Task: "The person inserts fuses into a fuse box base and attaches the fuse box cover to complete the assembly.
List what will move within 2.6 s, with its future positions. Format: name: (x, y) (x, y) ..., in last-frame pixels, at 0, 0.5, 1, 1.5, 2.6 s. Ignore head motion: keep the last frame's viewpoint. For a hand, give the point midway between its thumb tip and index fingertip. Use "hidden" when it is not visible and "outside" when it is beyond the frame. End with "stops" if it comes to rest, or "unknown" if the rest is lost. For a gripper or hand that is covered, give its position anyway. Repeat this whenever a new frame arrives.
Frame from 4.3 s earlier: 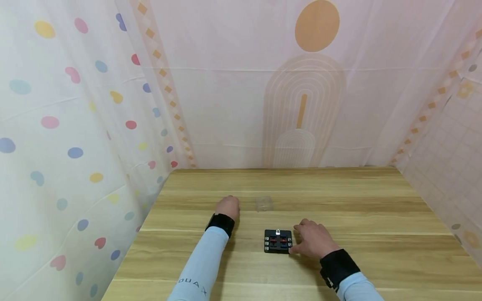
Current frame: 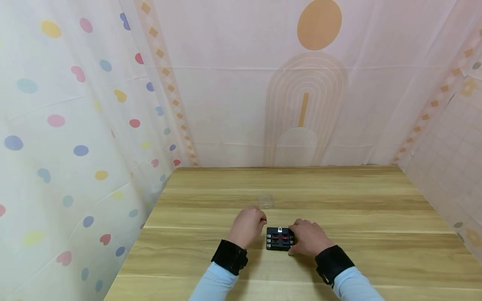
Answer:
small red blade fuse: (264, 222) (269, 225) (274, 232) (276, 239) hidden
left hand: (254, 222) (259, 226) (263, 232) (265, 240) (264, 243)

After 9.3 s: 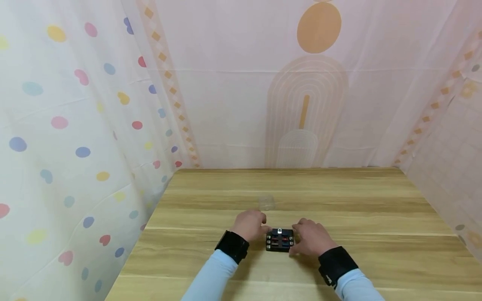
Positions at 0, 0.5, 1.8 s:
left hand: (256, 227) (254, 219) (256, 204)

